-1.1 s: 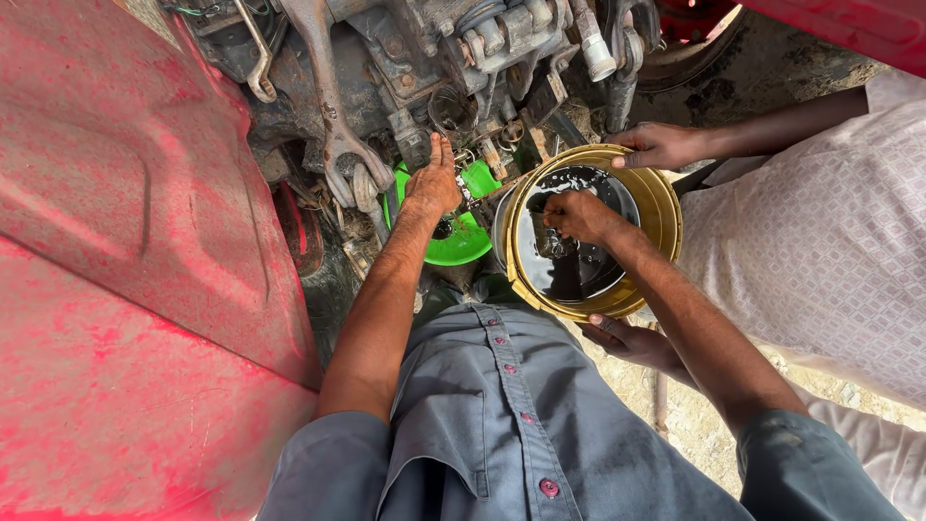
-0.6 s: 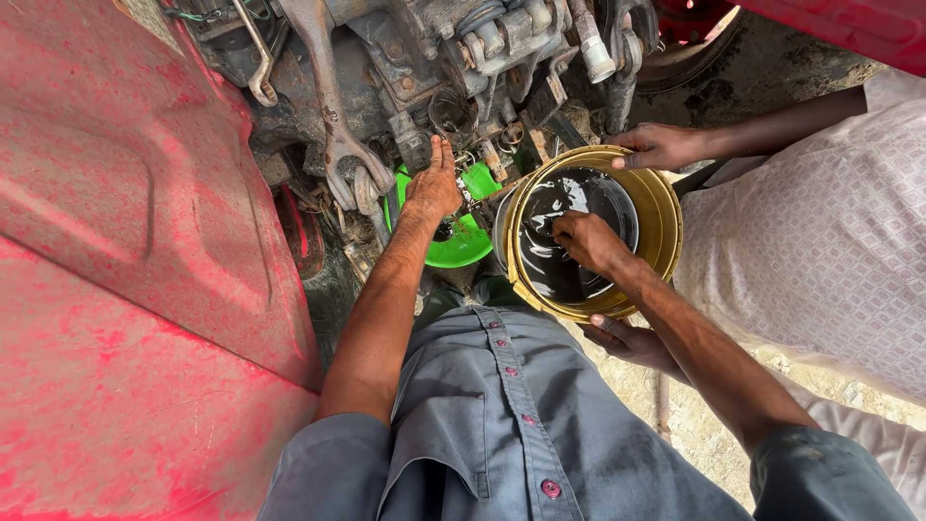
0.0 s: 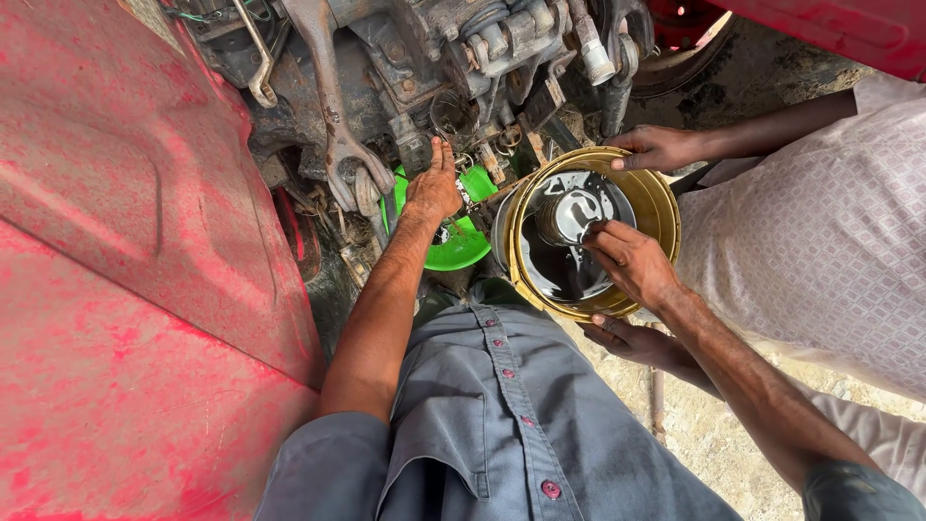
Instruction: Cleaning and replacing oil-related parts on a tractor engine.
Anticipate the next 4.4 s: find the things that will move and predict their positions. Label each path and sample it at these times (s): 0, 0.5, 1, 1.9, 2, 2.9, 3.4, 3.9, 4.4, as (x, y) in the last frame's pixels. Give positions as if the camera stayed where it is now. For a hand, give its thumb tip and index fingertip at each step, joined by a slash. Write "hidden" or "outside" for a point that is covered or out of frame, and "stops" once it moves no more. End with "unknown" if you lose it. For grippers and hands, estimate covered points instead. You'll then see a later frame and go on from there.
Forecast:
small clear cup: (570, 217) (536, 160) (489, 133) (477, 121) (476, 120) (476, 122) (476, 120) (472, 122) (468, 117)
right hand: (593, 253)/(587, 240) (570, 198)/(559, 186) (519, 160)/(519, 152) (510, 141)/(512, 136) (508, 140)/(510, 136) (508, 145)/(517, 132) (505, 142)/(511, 127) (498, 138)/(501, 121) (491, 132)/(493, 116)

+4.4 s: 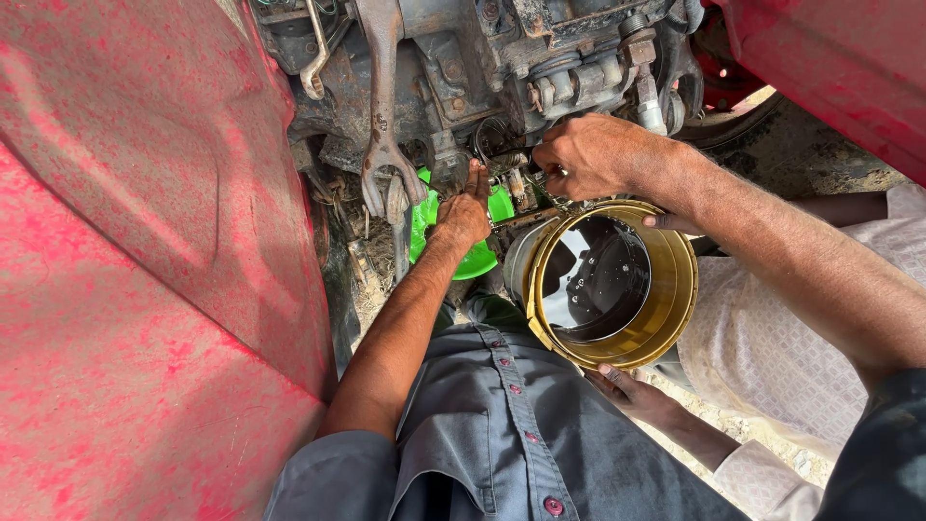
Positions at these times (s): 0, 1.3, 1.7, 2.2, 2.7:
small clear cup: (531, 161) (520, 147) (574, 178) (579, 287) (575, 272)
left hand: (468, 220)/(481, 167) (471, 217)/(484, 164) (471, 213)/(487, 161) (482, 216)/(491, 160) (488, 214)/(506, 154)
right hand: (551, 183)/(556, 165) (533, 170)/(545, 158) (594, 208)/(597, 195) (589, 281)/(587, 273) (575, 265)/(576, 256)

